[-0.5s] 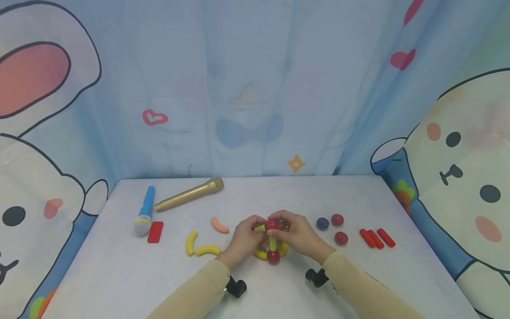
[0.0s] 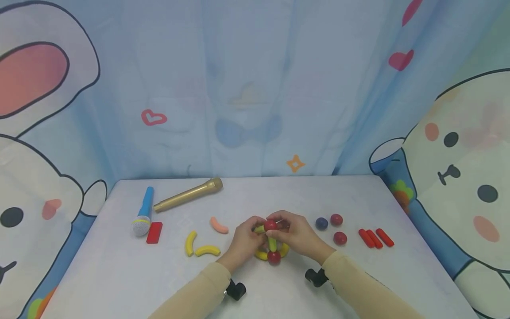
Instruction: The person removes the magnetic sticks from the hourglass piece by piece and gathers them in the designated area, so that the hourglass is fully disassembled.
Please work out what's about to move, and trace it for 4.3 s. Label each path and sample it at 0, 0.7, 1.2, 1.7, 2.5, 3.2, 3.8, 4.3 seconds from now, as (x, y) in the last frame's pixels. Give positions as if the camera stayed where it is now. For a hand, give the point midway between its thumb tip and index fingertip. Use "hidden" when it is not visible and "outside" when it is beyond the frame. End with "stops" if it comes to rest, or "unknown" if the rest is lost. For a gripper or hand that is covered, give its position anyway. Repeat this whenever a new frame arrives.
red magnetic ball: (270, 226) (271, 226) (274, 221) (274, 221) (275, 219) (304, 210) (309, 209) (308, 211)
right hand: (281, 226) (282, 225) (285, 221) (284, 221) (287, 218) (316, 208) (321, 207) (323, 207)

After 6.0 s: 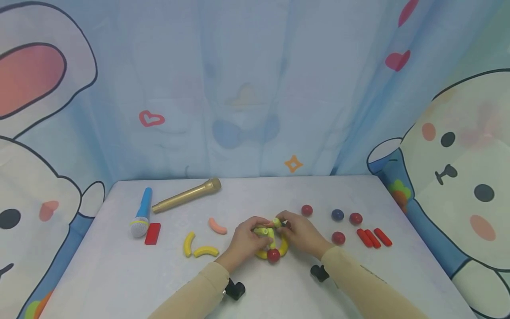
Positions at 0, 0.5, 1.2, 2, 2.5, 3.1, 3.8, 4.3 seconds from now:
lime green straight stick: (277, 222) (278, 217) (358, 257) (355, 256) stops
lime green straight stick: (272, 238) (272, 239) (271, 239) (271, 239) (272, 238) (292, 239) (374, 265) (375, 264)
right hand: (290, 224) (291, 220) (368, 258) (341, 251) (285, 243) (303, 242) (387, 269) (388, 268)

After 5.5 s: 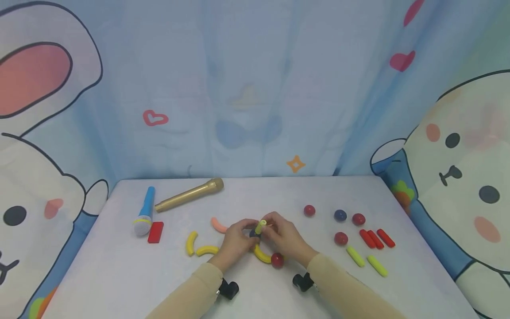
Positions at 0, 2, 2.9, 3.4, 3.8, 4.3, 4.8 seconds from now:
lime green straight stick: (260, 227) (394, 262) stops
red magnetic ball: (277, 261) (277, 261) (276, 259) (277, 254) (280, 250) (309, 231) (319, 225)
left hand: (273, 229) (273, 234) (281, 255) stops
right hand: (275, 224) (395, 248) (288, 258) (287, 253) (289, 249) (320, 230) (331, 225)

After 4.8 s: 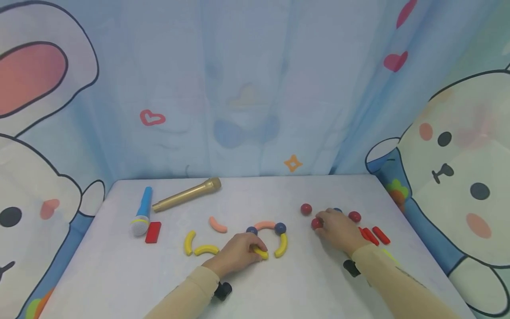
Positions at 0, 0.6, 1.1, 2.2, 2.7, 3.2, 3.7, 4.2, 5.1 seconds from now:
yellow curved stick: (260, 252) (260, 252) (257, 253) (255, 249) (253, 250) (234, 247) (229, 242) (223, 236) (223, 236)
yellow curved stick: (282, 245) (282, 245) (282, 245) (280, 251) (280, 250) (280, 251) (281, 252) (286, 245) (271, 228)
pink curved stick: (265, 224) (265, 224) (265, 224) (268, 226) (268, 226) (268, 226) (268, 227) (261, 238) (258, 250)
dark blue magnetic ball: (252, 231) (252, 231) (252, 231) (253, 229) (253, 229) (254, 230) (253, 233) (260, 255) (270, 260)
dark blue magnetic ball: (280, 228) (280, 228) (277, 230) (283, 232) (283, 233) (283, 232) (283, 233) (274, 229) (255, 229)
left hand: (278, 251) (276, 249) (272, 244) (273, 240) (271, 241) (251, 238) (268, 228) (271, 237) (273, 246)
right hand: (328, 223) (328, 221) (290, 229) (295, 231) (295, 231) (295, 231) (294, 231) (291, 224) (279, 258)

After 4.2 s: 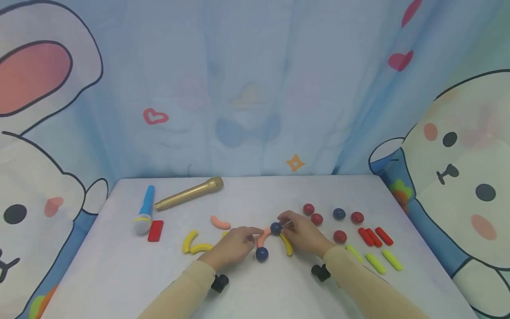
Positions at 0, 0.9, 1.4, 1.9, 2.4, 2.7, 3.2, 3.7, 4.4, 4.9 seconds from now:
yellow curved stick: (288, 245) (274, 228) (274, 228) (274, 228) (274, 228) (274, 228) (273, 232) (277, 246) (278, 243) (275, 239)
pink curved stick: (263, 237) (260, 250) (259, 249) (259, 249) (259, 248) (259, 248) (258, 254) (254, 246) hidden hidden
dark blue magnetic ball: (262, 254) (272, 260) (281, 254) (312, 232) (319, 236) stops
dark blue magnetic ball: (276, 229) (257, 229) (257, 229) (257, 229) (257, 229) (257, 229) (258, 232) (264, 233) (263, 232) (261, 238)
left hand: (273, 236) (275, 246) (275, 245) (274, 242) (275, 242) (275, 242) (274, 246) (273, 242) (254, 241) (272, 233)
right hand: (293, 224) (281, 257) (289, 252) (319, 229) (320, 232) (312, 240) (288, 229) (281, 230) (279, 230) (287, 234)

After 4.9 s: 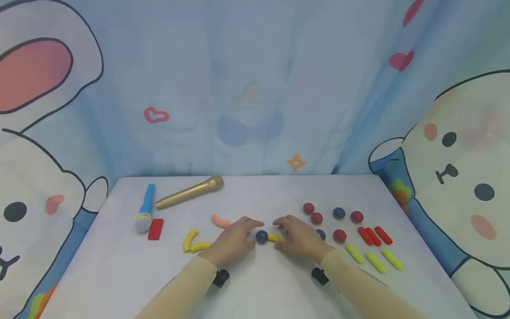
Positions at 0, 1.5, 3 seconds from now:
yellow curved stick: (276, 237) (256, 235) (233, 232)
dark blue magnetic ball: (261, 237) (271, 247) (308, 221)
left hand: (272, 231) (271, 243) (251, 238)
right hand: (287, 233) (282, 245) (321, 220)

